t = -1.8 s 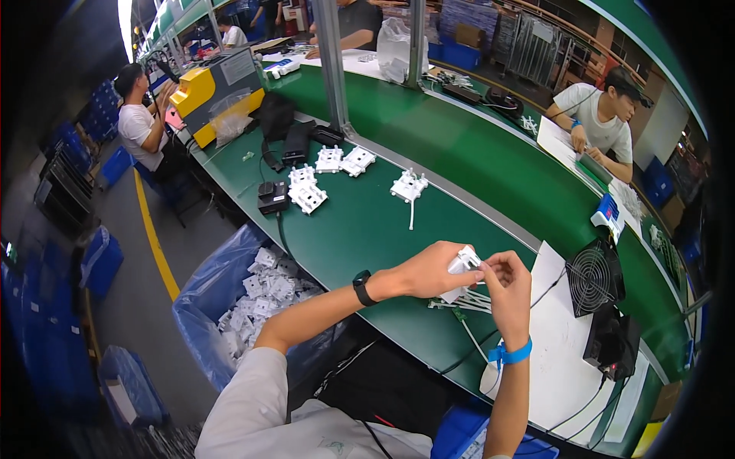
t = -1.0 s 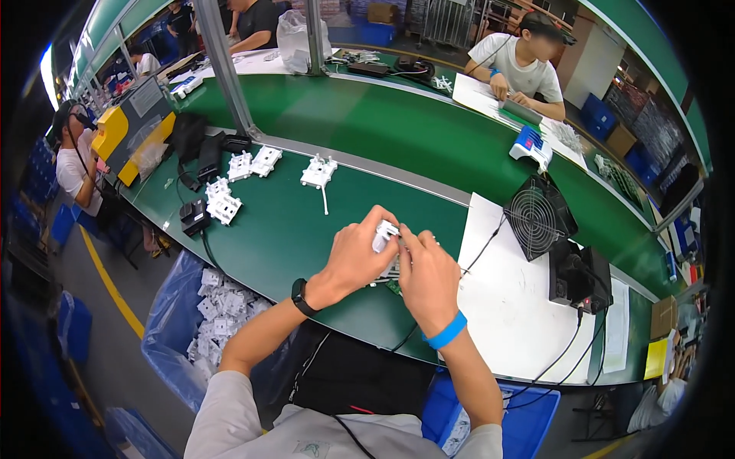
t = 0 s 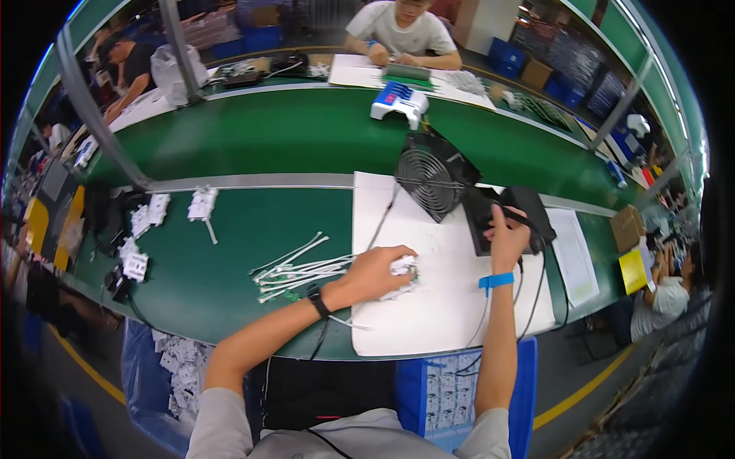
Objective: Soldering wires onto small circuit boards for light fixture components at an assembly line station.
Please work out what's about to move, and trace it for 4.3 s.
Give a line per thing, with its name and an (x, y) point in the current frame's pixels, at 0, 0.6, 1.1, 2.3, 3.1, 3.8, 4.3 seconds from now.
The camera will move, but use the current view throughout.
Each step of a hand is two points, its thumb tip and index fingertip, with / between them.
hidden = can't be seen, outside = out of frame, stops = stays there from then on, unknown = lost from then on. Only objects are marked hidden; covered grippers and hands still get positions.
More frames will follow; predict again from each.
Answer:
black soldering iron: (516, 217) (524, 274) (474, 270) (478, 265) (477, 275) (474, 277) (488, 278)
left hand: (411, 275)/(413, 256) (408, 280)/(410, 237) (396, 284)/(411, 265) (395, 299)/(415, 297) (389, 295)/(404, 260) (388, 290)/(412, 262) (399, 290)/(419, 261)
right hand: (500, 206)/(506, 211) (508, 250)/(514, 251) (478, 263)/(480, 268) (478, 255)/(479, 263) (480, 266)/(484, 272) (471, 267)/(478, 275) (488, 273)/(489, 276)

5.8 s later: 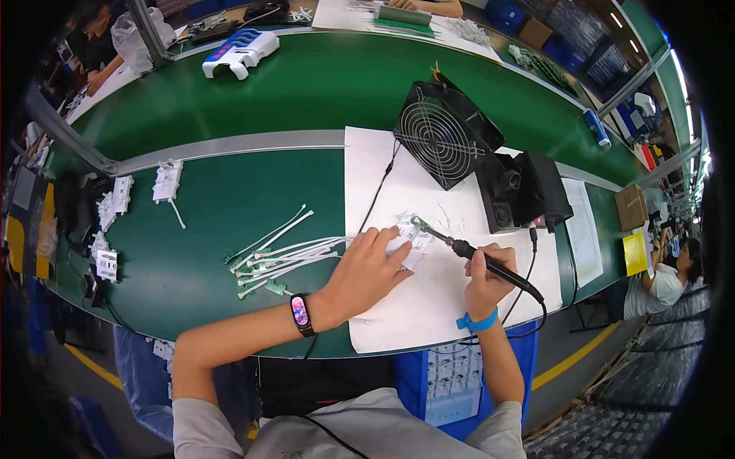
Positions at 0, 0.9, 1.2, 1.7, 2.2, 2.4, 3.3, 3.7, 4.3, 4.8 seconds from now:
white plastic housing with wired circuit board: (411, 240) (411, 241) (410, 240) (410, 241) (412, 238) (413, 240) (415, 233) (305, 164) (200, 173) (200, 173)
white plastic housing: (122, 193) (122, 193) (122, 193) (122, 193) (122, 193) (122, 193) (122, 193) (122, 193) (122, 188) (120, 176)
black soldering iron: (478, 257) (471, 259) (481, 262) (481, 262) (499, 265) (549, 232) (539, 195) (534, 192) stops
small green circuit board with white wire: (276, 287) (276, 287) (276, 287) (276, 287) (276, 287) (276, 287) (276, 287) (276, 287) (276, 287) (297, 277)
left hand: (404, 273)/(407, 244) (406, 274)/(408, 244) (406, 274)/(406, 244) (405, 276)/(406, 245) (404, 273)/(407, 245) (406, 276)/(406, 246) (412, 270)/(410, 245) (320, 205)/(315, 184) (133, 179)/(110, 166) (122, 179)/(106, 160)
right hand: (471, 250)/(479, 252) (465, 251)/(472, 253) (480, 255)/(486, 258) (481, 251)/(485, 261) (503, 257)/(508, 265) (557, 229)/(555, 239) (523, 181)/(527, 178) (504, 217)/(506, 206) (361, 263)/(358, 253) (279, 285)/(283, 278)

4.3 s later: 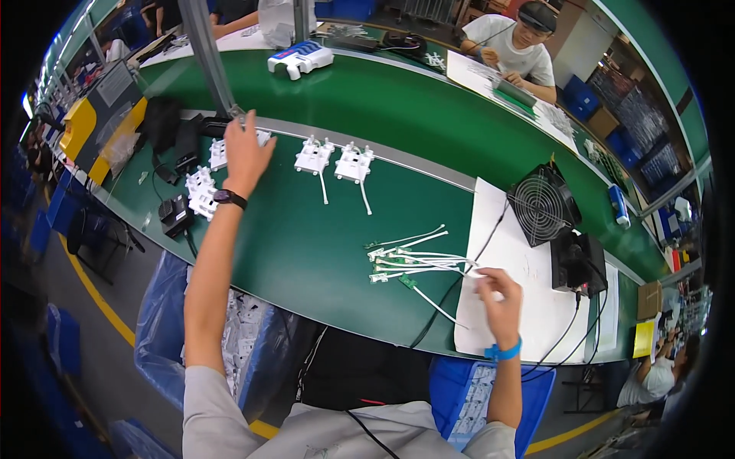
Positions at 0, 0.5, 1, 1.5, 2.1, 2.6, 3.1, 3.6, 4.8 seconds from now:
white plastic housing: (261, 139) (252, 127) (416, 216) (493, 279) (483, 275) (501, 252) (496, 223) (498, 233) (496, 278)
small green circuit board with white wire: (408, 282) (449, 275) (501, 264) (538, 284) (504, 275) (511, 260) (508, 250) (506, 240) (501, 283)
left hand: (273, 137)/(254, 112) (251, 131)/(242, 105) (416, 209)/(429, 190) (506, 273)/(505, 280) (499, 284)/(493, 288) (501, 264)/(495, 250) (502, 234)/(496, 223) (501, 237)/(503, 221) (493, 285)/(503, 266)
right hand: (478, 281)/(476, 274) (403, 282)/(410, 277) (496, 271)/(496, 265) (535, 289)/(536, 288) (509, 275)/(512, 270) (501, 268)/(506, 253) (502, 263)/(500, 254) (519, 285)/(521, 270) (532, 303)/(529, 301)

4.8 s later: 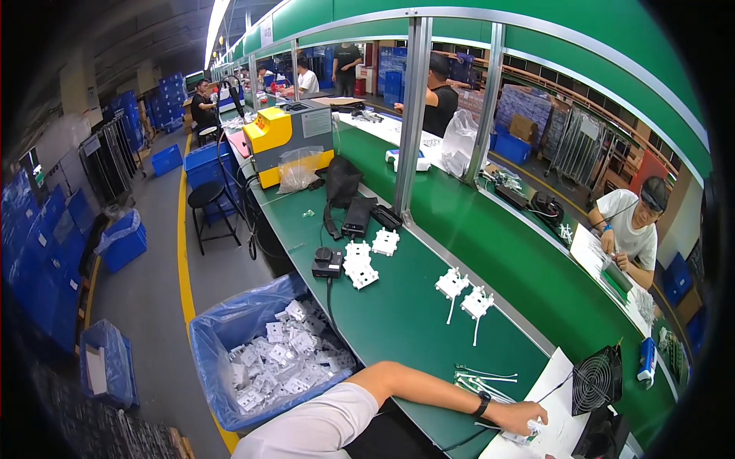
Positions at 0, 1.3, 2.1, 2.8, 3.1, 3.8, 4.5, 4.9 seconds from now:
black soldering iron: (608, 438) (608, 438) (608, 438) (608, 438) (608, 438) outside outside outside
right hand: (548, 457)/(547, 456) (538, 455)/(536, 456) (537, 454)/(537, 456) outside (587, 444)/(594, 447) (604, 454)/(601, 457) (565, 456)/outside (568, 454)/(565, 458)

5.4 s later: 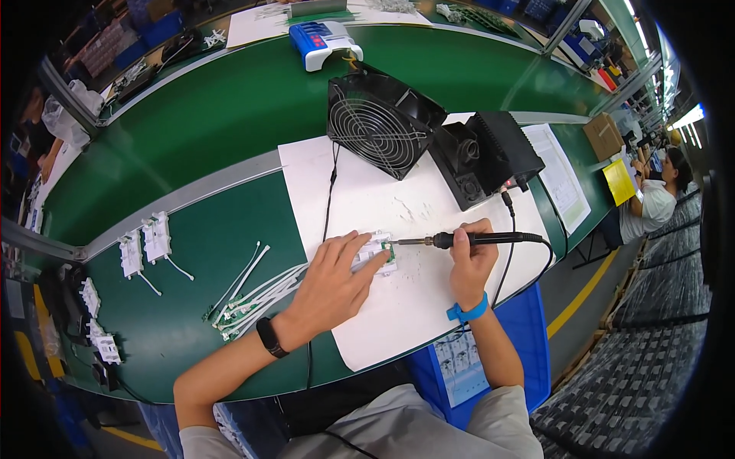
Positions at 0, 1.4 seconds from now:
right hand: (456, 227)/(459, 234) (444, 238)/(451, 244)

